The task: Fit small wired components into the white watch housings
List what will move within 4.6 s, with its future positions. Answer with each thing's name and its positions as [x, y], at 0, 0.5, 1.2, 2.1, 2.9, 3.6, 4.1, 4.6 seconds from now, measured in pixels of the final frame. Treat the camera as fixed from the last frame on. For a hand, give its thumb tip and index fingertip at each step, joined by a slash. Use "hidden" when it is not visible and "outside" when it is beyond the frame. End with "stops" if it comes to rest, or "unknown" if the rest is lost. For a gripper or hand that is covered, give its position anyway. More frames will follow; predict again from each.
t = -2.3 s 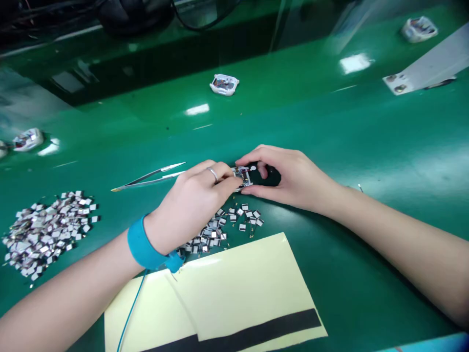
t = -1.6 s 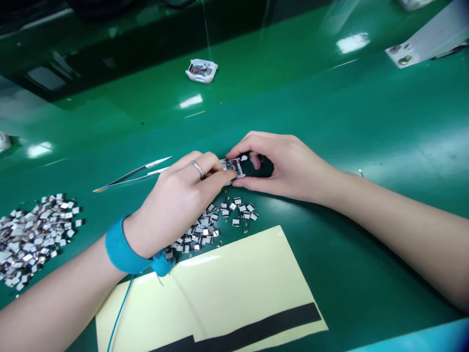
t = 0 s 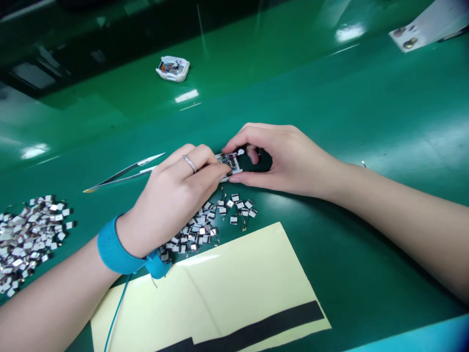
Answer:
white watch housing with circuit board: [229, 163] [229, 163] [222, 164] [183, 185] [202, 173] stops
left hand: [224, 177]/[229, 175] [226, 177]/[229, 173] [219, 177]/[227, 171] [114, 210]/[129, 201] [196, 179]/[203, 177] [191, 180]/[203, 184] [198, 182]/[207, 182] [201, 184]/[206, 183]
right hand: [232, 180]/[228, 160] [234, 180]/[227, 156] [258, 142]/[256, 139] [154, 184]/[141, 149] [217, 182]/[202, 159] [212, 186]/[214, 170] stops

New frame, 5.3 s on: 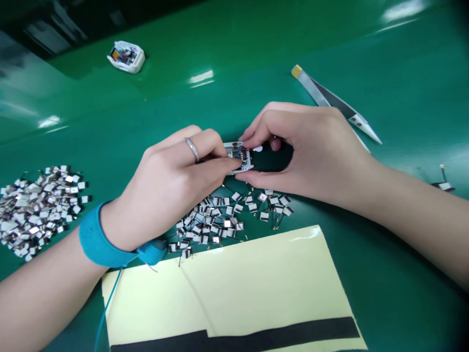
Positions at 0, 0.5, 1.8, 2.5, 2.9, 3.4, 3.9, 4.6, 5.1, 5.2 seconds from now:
thin black pry tool: hidden hidden [257, 148] [280, 127] [271, 130] [271, 132] [273, 132] [270, 144] stops
left hand: [233, 170]/[237, 172] [229, 168]/[236, 169] [224, 168]/[224, 173] [221, 165]/[233, 169] [232, 170]/[240, 167] stops
right hand: [245, 172]/[252, 155] [245, 175]/[246, 150] [241, 151]/[240, 158] [276, 123]/[266, 135] [263, 126]/[258, 139] [261, 126]/[261, 143] [266, 127]/[264, 146] [261, 142]/[259, 160] stops

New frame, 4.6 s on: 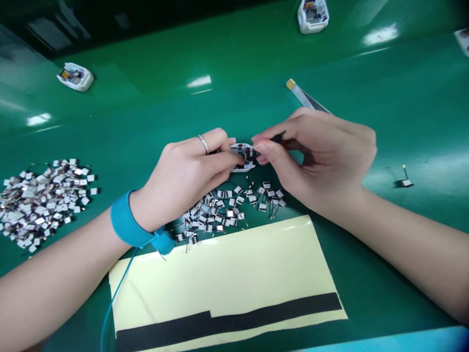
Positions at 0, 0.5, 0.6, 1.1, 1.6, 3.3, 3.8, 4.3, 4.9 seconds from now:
white watch housing with circuit board: [242, 157] [242, 158] [242, 158] [242, 157] [241, 158] [233, 167] [231, 163] [229, 159] [229, 155]
white watch housing with circuit board: [75, 77] [75, 77] [75, 77] [75, 77] [75, 77] [75, 77] [29, 74] [283, 114] [283, 114]
white watch housing with circuit board: [313, 16] [313, 16] [313, 16] [313, 16] [313, 16] [313, 16] [313, 16] [313, 16] [351, 72]
left hand: [236, 164]/[242, 166] [235, 164]/[242, 165] [235, 164]/[242, 166] [233, 164]/[243, 165] [232, 164]/[242, 166] [224, 170]/[226, 169] unknown
right hand: [264, 139]/[261, 155] [262, 139]/[262, 155] [262, 141]/[262, 156] [264, 138]/[263, 155] [263, 137]/[264, 156] outside/[54, 52] [39, 91]/[51, 77] [232, 70]/[262, 62] [344, 101]/[380, 85]

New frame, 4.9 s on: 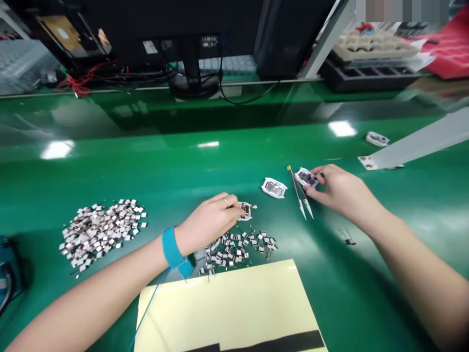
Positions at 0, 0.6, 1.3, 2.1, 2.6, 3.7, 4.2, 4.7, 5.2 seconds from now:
right hand: [308, 188]/[321, 186] [250, 221]/[273, 223] [251, 222]/[273, 224] [251, 222]/[271, 225] [252, 220]/[278, 223] [251, 220]/[278, 224] [252, 220]/[259, 218] [251, 220]/[278, 223] [251, 219]/[278, 224]

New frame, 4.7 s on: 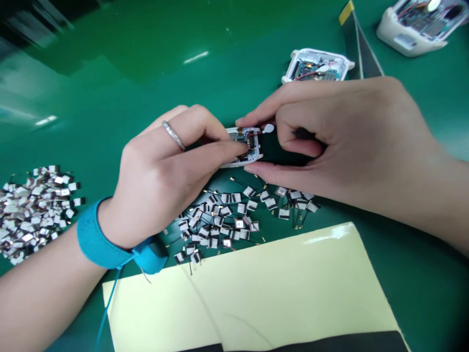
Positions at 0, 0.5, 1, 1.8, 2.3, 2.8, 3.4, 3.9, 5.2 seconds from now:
left hand: [236, 156]/[246, 152] [234, 154]/[242, 152] [232, 157]/[244, 153] [238, 154]/[242, 157] [240, 150]/[235, 159] [236, 158]/[241, 157] [225, 158]/[236, 155] [224, 160]/[231, 157] [226, 165]/[235, 156]
right hand: [252, 162]/[327, 155] [253, 161]/[325, 157] [253, 162]/[326, 158] [253, 162]/[326, 158] [256, 163]/[326, 159] [262, 157]/[318, 156] [267, 130]/[262, 143] [255, 152]/[248, 151] [284, 106]/[261, 121]

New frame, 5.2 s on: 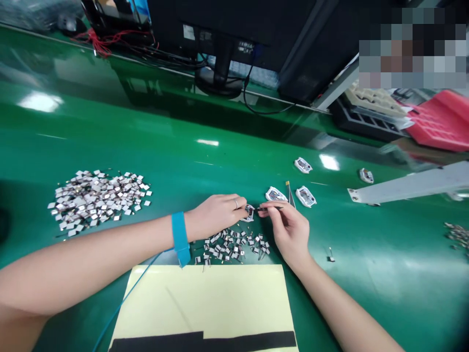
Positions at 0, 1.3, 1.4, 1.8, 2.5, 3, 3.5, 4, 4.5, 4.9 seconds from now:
white watch housing with circuit board: [247, 212] [252, 211] [252, 211] [249, 212] [246, 211] [247, 211] [246, 211] [242, 206] [242, 207] [259, 201]
thin black pry tool: [269, 207] [276, 212] [273, 213] [268, 216] [264, 219] [270, 216] [264, 213] [298, 196] hidden hidden
left hand: [242, 217]/[245, 214] [249, 217]/[252, 215] [250, 218]/[252, 213] [248, 220]/[257, 202] [245, 218]/[254, 203] [245, 219]/[253, 205] [246, 220]/[253, 205] [246, 213]/[252, 190] [240, 213]/[266, 190] [257, 213]/[274, 170]
right hand: [270, 208]/[263, 208] [267, 214]/[269, 211] [266, 214]/[267, 210] [262, 216]/[263, 214] [258, 217]/[261, 221] [262, 217]/[268, 219] [258, 215]/[264, 220] [283, 198]/[281, 201] [247, 211]/[245, 206] [276, 200]/[268, 201]

